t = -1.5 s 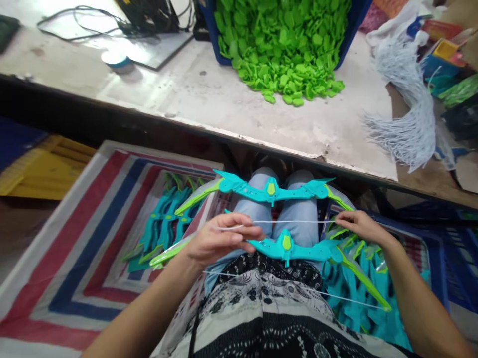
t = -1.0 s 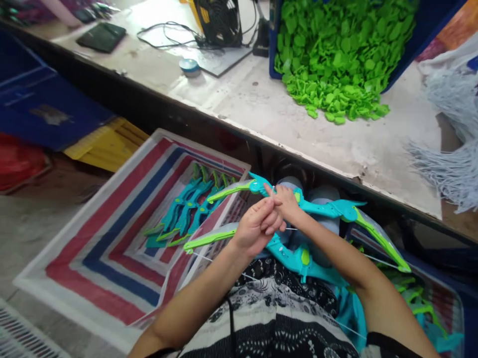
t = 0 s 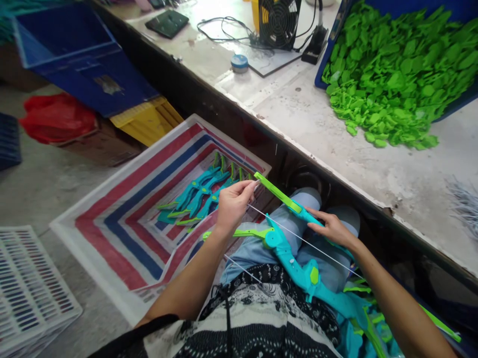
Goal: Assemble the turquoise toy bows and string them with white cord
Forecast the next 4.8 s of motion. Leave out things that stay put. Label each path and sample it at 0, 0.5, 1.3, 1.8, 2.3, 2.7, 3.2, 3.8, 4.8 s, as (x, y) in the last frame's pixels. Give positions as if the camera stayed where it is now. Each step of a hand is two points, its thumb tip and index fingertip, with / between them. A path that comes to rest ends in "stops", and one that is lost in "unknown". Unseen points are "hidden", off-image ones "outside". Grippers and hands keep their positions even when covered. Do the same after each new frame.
turquoise toy bow: (332, 234) (325, 238) (312, 235) (300, 229) (311, 238) (320, 239) (324, 243) (323, 246) (329, 246)
white cord: (306, 242) (303, 241) (289, 238) (294, 234) (268, 210) (265, 207) (268, 209) (265, 213) (285, 235)
left hand: (256, 182)/(257, 185) (259, 181)/(252, 177) (259, 188)/(255, 183) (260, 187)/(258, 187) (257, 177)/(256, 180) (255, 178)/(252, 182) (254, 181)/(251, 184) (260, 194)/(262, 194) (259, 197)/(261, 200)
right hand: (309, 223)/(302, 208) (306, 226)/(303, 209) (259, 186)/(259, 189) (274, 173)/(276, 177) (255, 189)/(254, 194) (255, 178)/(249, 180) (254, 183)/(249, 183) (262, 189)/(261, 194) (256, 197)/(255, 198)

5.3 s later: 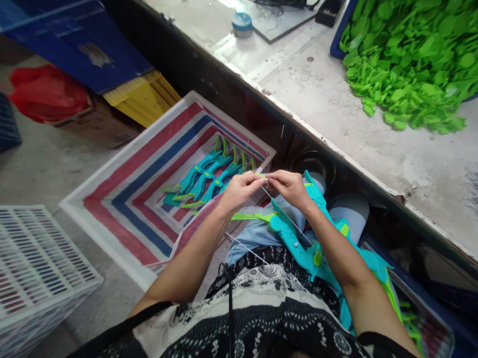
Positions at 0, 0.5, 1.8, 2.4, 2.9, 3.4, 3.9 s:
turquoise toy bow: (344, 233) (341, 229) (319, 220) (288, 207) (183, 186) (214, 180) (216, 184)
turquoise toy bow: (317, 259) (317, 259) (315, 229) (274, 211) (174, 185) (212, 181) (216, 185)
white cord: (291, 221) (295, 229) (328, 194) (309, 182) (169, 173) hidden hidden
left hand: (267, 180)/(269, 182) (238, 189)/(240, 182) (309, 207)/(315, 200) (278, 198)/(281, 194) (176, 192)/(177, 184) (213, 189)/(213, 186) (216, 193)/(217, 190)
right hand: (268, 179)/(263, 181) (301, 195)/(301, 186) (328, 188)/(325, 192) (351, 164)/(347, 165) (246, 141)/(247, 131) (255, 142)/(252, 136) (254, 143)/(252, 135)

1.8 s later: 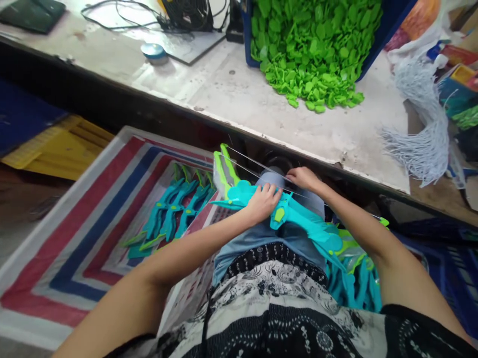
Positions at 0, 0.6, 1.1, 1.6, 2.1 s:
turquoise toy bow: (288, 207) (257, 205) (145, 228) (184, 210) (188, 214)
turquoise toy bow: (279, 215) (248, 215) (132, 233) (185, 216) (193, 219)
white cord: (288, 181) (268, 177) (121, 220) hidden hidden
left hand: (276, 199)/(280, 191) (245, 201)/(247, 197) (137, 238)/(136, 229) (185, 219)/(185, 216) (191, 222)/(191, 219)
right hand: (287, 177)/(287, 180) (285, 149)/(285, 150) (201, 159)/(199, 149) (213, 157)/(209, 152) (212, 159)/(208, 151)

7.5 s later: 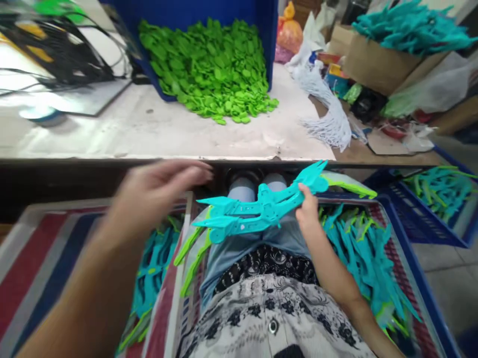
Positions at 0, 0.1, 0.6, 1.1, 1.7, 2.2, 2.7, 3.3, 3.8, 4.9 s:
turquoise toy bow: (267, 199) (257, 201) (256, 195) (257, 193) (258, 195) (258, 195) (258, 194) (256, 195) (257, 195) (254, 199)
turquoise toy bow: (269, 214) (258, 215) (261, 227) stops
green plastic cap: hidden hidden hidden (246, 117) (259, 193) (260, 191) (260, 193) hidden hidden (253, 196)
right hand: (300, 184)/(302, 182) (284, 187)/(288, 185) (285, 222)/(293, 237) (241, 116)/(249, 118) (261, 193)/(257, 189) (260, 188)/(255, 187) (259, 193)/(258, 184) (252, 196)/(256, 192) (255, 196)/(258, 191) (255, 206)/(260, 193)

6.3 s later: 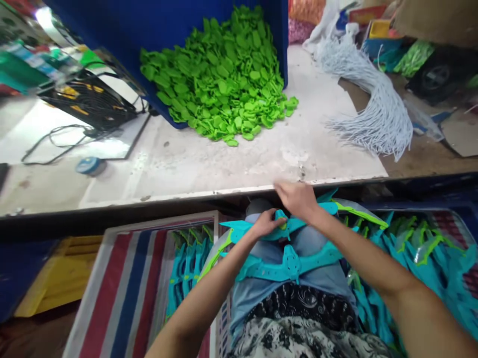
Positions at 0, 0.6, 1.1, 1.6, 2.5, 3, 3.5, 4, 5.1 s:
green plastic cap: hidden (274, 168) (300, 262) (300, 262) (294, 261) (282, 263) (280, 263) hidden hidden
white cord: hidden hidden hidden hidden hidden hidden (379, 156) (366, 198) (358, 193)
white cord: hidden hidden hidden hidden hidden hidden (389, 159) (388, 199) (377, 187)
left hand: (286, 219)/(282, 216) (294, 261)/(292, 251) (302, 248)/(291, 255) (303, 263)/(296, 259) (300, 254)/(291, 255) (289, 257)/(283, 252) (286, 256)/(280, 247) (346, 253)/(338, 248) (379, 238)/(388, 237)
right hand: (275, 188)/(274, 186) (276, 165)/(276, 169) (302, 264)/(303, 271) (296, 265)/(300, 248) (289, 262)/(295, 248) (369, 177)/(362, 177) (385, 169)/(385, 169) (398, 257)/(385, 254) (390, 233)/(382, 235)

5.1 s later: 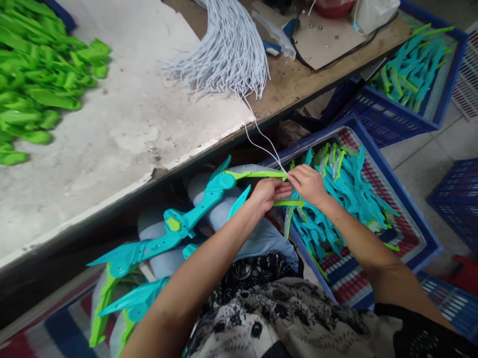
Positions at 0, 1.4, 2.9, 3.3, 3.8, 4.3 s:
turquoise toy bow: (193, 259) (193, 259) (193, 259) (193, 259) (199, 267) (196, 271)
white cord: (261, 146) (239, 192) (225, 206) (212, 216) stops
white cord: (263, 134) (265, 125) (281, 148) (279, 148) (278, 147) (271, 144)
left hand: (282, 183)/(287, 179) (197, 221)/(198, 224) (165, 264)/(165, 251) (298, 225)/(299, 220) (309, 214)/(308, 215) (306, 218)/(300, 224)
right hand: (287, 175)/(286, 178) (282, 164)/(283, 167) (314, 211)/(314, 211) (312, 211)/(308, 212) (309, 211)/(306, 211) (287, 194)/(284, 186)

